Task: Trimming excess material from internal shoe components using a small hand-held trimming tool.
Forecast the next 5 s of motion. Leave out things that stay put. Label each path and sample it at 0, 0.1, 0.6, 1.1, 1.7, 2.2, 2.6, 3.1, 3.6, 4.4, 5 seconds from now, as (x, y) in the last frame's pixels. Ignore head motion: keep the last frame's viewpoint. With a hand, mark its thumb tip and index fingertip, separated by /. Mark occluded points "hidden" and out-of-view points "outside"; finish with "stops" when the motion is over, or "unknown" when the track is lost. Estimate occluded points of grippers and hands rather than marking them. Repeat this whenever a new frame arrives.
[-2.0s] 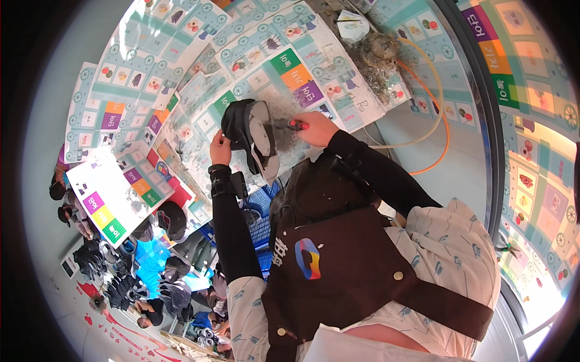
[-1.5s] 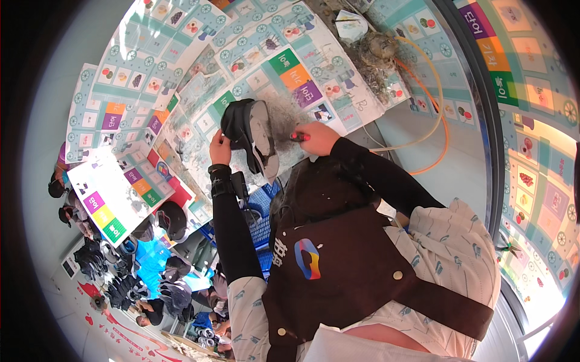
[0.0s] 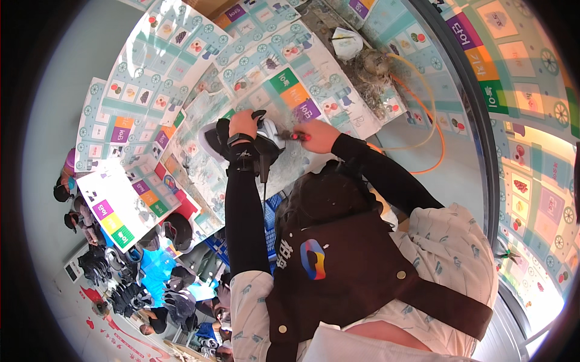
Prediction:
black shoe upper with grey lining: (254, 141) (254, 142) (248, 141) (236, 116) (244, 127) (251, 140) (252, 141) (238, 144) (249, 148) (258, 153) (251, 135)
red-handled air tool with hoses: (294, 136) (292, 138) (298, 135) (292, 124) (305, 126) (307, 135) (307, 137) (312, 123) (327, 102) (327, 102) (323, 94)
left hand: (259, 113)/(253, 113) (259, 113)/(254, 114) (253, 119)/(251, 117) (257, 112)/(252, 101) (268, 125)/(261, 121) (272, 155)/(262, 151) (274, 156)/(263, 152) (244, 155)/(238, 155) (233, 175)/(226, 166) (226, 173)/(222, 162) (244, 129)/(220, 129)
right hand: (304, 137)/(298, 132) (302, 139)/(298, 135) (308, 136)/(304, 131) (304, 127)/(298, 121) (316, 129)/(310, 122) (315, 135)/(308, 129) (317, 141)/(310, 136) (320, 133)/(317, 128) (273, 137)/(278, 123) (272, 109)/(278, 113) (329, 104)/(331, 90)

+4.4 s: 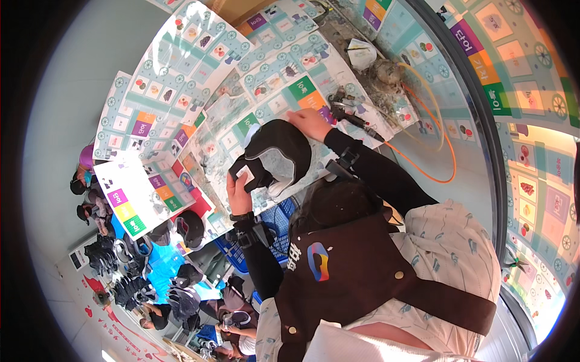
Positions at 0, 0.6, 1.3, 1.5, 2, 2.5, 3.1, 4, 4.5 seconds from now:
black shoe upper with grey lining: (275, 156) (269, 139) (271, 138) (271, 137) (270, 138) (261, 132) (265, 129) (256, 125) (263, 130)
red-handled air tool with hoses: (343, 109) (337, 102) (324, 137) (326, 131) (331, 134) (343, 121) (337, 145) (339, 133) (338, 130)
left hand: (242, 173)/(240, 162) (262, 133)/(239, 132) (270, 137)/(242, 134) (273, 136)/(243, 135) (274, 137)/(243, 133) (235, 143)/(230, 132) (236, 134)/(237, 121) (230, 127)/(235, 113) (242, 127)/(250, 115)
right hand: (289, 115)/(294, 119) (344, 113)/(345, 99) (326, 145)/(322, 133) (325, 144)/(322, 137) (334, 144)/(330, 138) (345, 135)/(339, 124) (342, 154)/(337, 146) (345, 141)/(339, 133) (343, 135)/(332, 127)

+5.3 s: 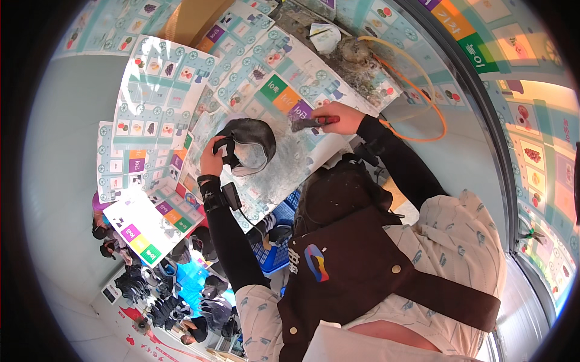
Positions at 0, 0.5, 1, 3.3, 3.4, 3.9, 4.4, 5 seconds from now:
black shoe upper with grey lining: (246, 147) (244, 140) (244, 175) outside outside hidden hidden hidden
red-handled air tool with hoses: (314, 122) (315, 130) (311, 104) (270, 176) (270, 176) hidden hidden hidden
left hand: (220, 151)/(222, 136) (217, 151)/(214, 138) (234, 196)/(229, 195) outside outside (271, 293)/(268, 294) (302, 303)/(300, 305) (317, 304)/(317, 304)
right hand: (323, 127)/(317, 120) (326, 134)/(320, 129) (318, 104)/(310, 96) (234, 243)/(248, 232) (235, 241)/(248, 231) (239, 266)/(238, 257) (272, 336)/(259, 340) outside

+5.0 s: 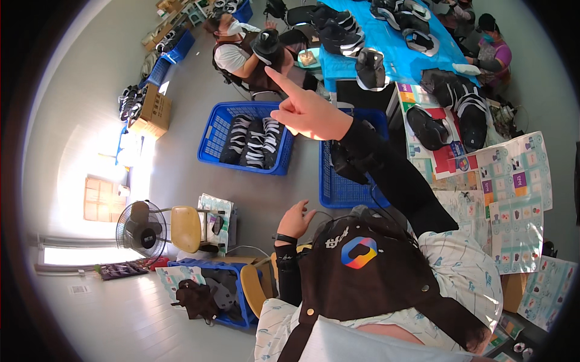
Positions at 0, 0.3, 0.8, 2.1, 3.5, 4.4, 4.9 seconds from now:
left hand: (314, 210)/(307, 199) (308, 207)/(300, 197) (312, 210)/(341, 184) (298, 173)/(300, 164) (303, 177)/(308, 169) (209, 206)/(214, 195) (304, 206)/(308, 218)
right hand: (273, 118)/(269, 71) (288, 147)/(275, 123) (338, 244)/(341, 235) (335, 158)/(332, 127) (467, 112)/(435, 76) (462, 127)/(449, 117) (380, 196)/(384, 216)

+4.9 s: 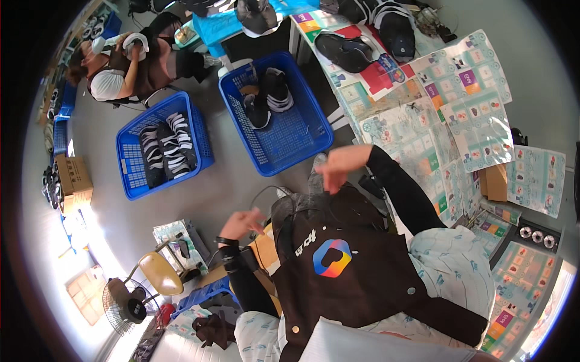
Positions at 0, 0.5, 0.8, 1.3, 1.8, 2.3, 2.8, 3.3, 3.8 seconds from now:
black shoe upper with grey lining: (256, 111) (256, 111) (256, 111) (256, 111) (258, 112) (257, 87) (283, 112) (316, 154) (286, 168)
left hand: (249, 210)/(259, 217) (252, 204)/(249, 207) (228, 185)/(225, 188) (193, 176)/(195, 178) (189, 221)/(191, 224) (205, 123)/(202, 117) (294, 117)/(284, 119) (318, 148)/(305, 115) (253, 110)/(249, 106)
right hand: (326, 163)/(340, 180) (318, 143)/(325, 145) (283, 125)/(289, 130) (263, 117)/(265, 114) (260, 107)/(264, 109) (278, 87)/(281, 90) (325, 124)/(329, 87) (348, 119)/(344, 95) (321, 117)/(321, 112)

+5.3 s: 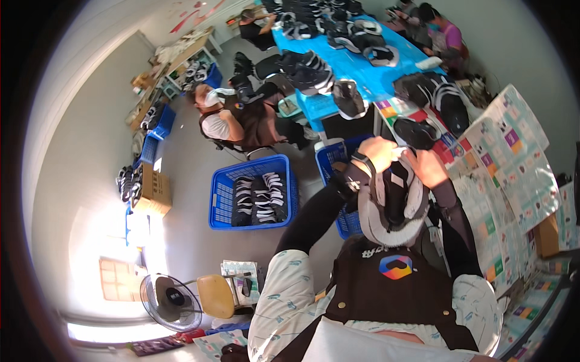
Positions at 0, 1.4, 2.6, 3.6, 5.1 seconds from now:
black shoe upper with grey lining: (393, 197) (399, 199) (402, 210) (464, 242) (393, 216)
left hand: (398, 153)/(393, 151) (382, 157)/(381, 159) (391, 162)/(399, 166) (456, 216)/(456, 214) (374, 211)/(375, 211)
right hand: (408, 152)/(415, 156) (420, 166)/(422, 165) (429, 183)/(431, 168) (479, 235)/(473, 237) (473, 219)/(472, 216)

